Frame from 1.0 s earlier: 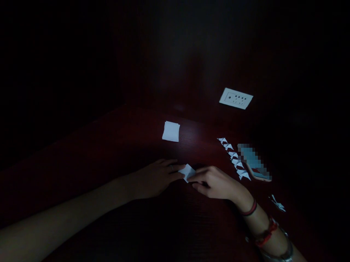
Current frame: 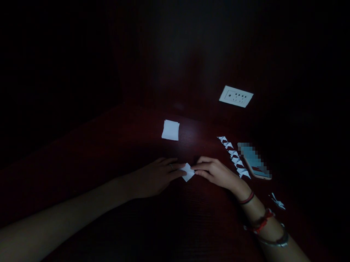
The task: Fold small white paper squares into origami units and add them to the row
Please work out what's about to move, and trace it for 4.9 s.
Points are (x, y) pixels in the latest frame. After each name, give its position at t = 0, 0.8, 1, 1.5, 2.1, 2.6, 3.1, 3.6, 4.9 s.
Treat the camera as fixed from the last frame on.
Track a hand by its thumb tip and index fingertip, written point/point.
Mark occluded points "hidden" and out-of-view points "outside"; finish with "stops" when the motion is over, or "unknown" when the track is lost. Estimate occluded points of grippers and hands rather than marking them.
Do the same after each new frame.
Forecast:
right hand: (197, 173)/(189, 171) (195, 178)/(186, 178) (195, 178)/(185, 176) (196, 179)/(185, 175) (195, 181)/(186, 175) (197, 180)/(188, 178) (199, 173)/(190, 169) (195, 166)/(192, 169) (196, 171)/(188, 172)

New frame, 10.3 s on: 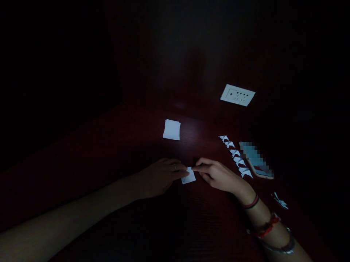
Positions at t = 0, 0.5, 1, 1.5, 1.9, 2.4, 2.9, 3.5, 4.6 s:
left hand: (171, 178)/(191, 175) (172, 178)/(191, 174) (178, 182)/(190, 178) (175, 178)/(189, 175) stops
right hand: (204, 174)/(189, 171) (200, 175)/(190, 173) (196, 174)/(195, 175) (198, 173)/(194, 172) (196, 170)/(193, 165) (197, 171)/(195, 174) (196, 173)/(190, 169) (197, 174)/(190, 176) (201, 178)/(190, 177)

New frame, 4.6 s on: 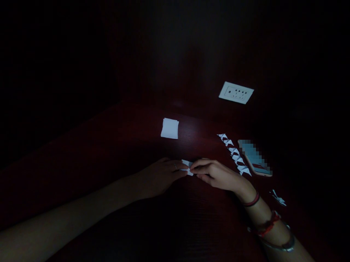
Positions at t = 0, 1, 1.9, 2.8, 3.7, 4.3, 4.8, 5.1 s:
right hand: (200, 176)/(188, 175) (202, 172)/(187, 170) (202, 171)/(188, 169) (202, 171)/(188, 170) (203, 172)/(189, 172) (201, 173)/(192, 174) (197, 173)/(191, 174) (195, 172)/(190, 167)

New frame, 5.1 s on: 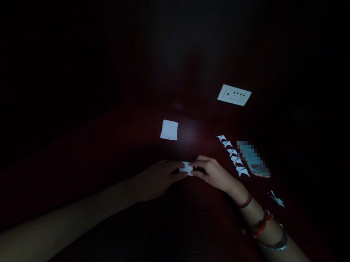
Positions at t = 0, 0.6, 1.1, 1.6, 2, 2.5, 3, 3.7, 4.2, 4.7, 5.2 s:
left hand: (174, 179)/(190, 175) (175, 172)/(185, 169) (178, 175)/(184, 174) (176, 177)/(186, 175) (173, 174)/(186, 174) (170, 174)/(183, 174) (170, 175)/(185, 174) (170, 175)/(184, 174) (170, 174)/(183, 172) (171, 178)/(185, 177) (172, 177)/(185, 174)
right hand: (193, 173)/(189, 169) (193, 174)/(190, 172) (193, 174)/(187, 179) (193, 175)/(184, 174) (198, 174)/(183, 173) (198, 173)/(187, 174) (197, 175)/(184, 173) (198, 173)/(189, 174) (191, 178)/(184, 176) (192, 177)/(186, 177) (192, 178)/(186, 178)

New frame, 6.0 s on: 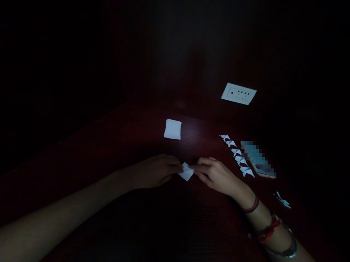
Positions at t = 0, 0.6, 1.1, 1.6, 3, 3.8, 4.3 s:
left hand: (172, 174)/(187, 172) (171, 174)/(186, 174) (172, 175)/(186, 173) (174, 174)/(187, 172) (178, 178)/(191, 175) (179, 178)/(194, 176) (179, 175)/(194, 173)
right hand: (197, 173)/(191, 172) (194, 175)/(187, 170) (194, 175)/(188, 171) (195, 174)/(188, 168) (197, 171)/(198, 174) (198, 168)/(196, 171) (196, 165)/(196, 169)

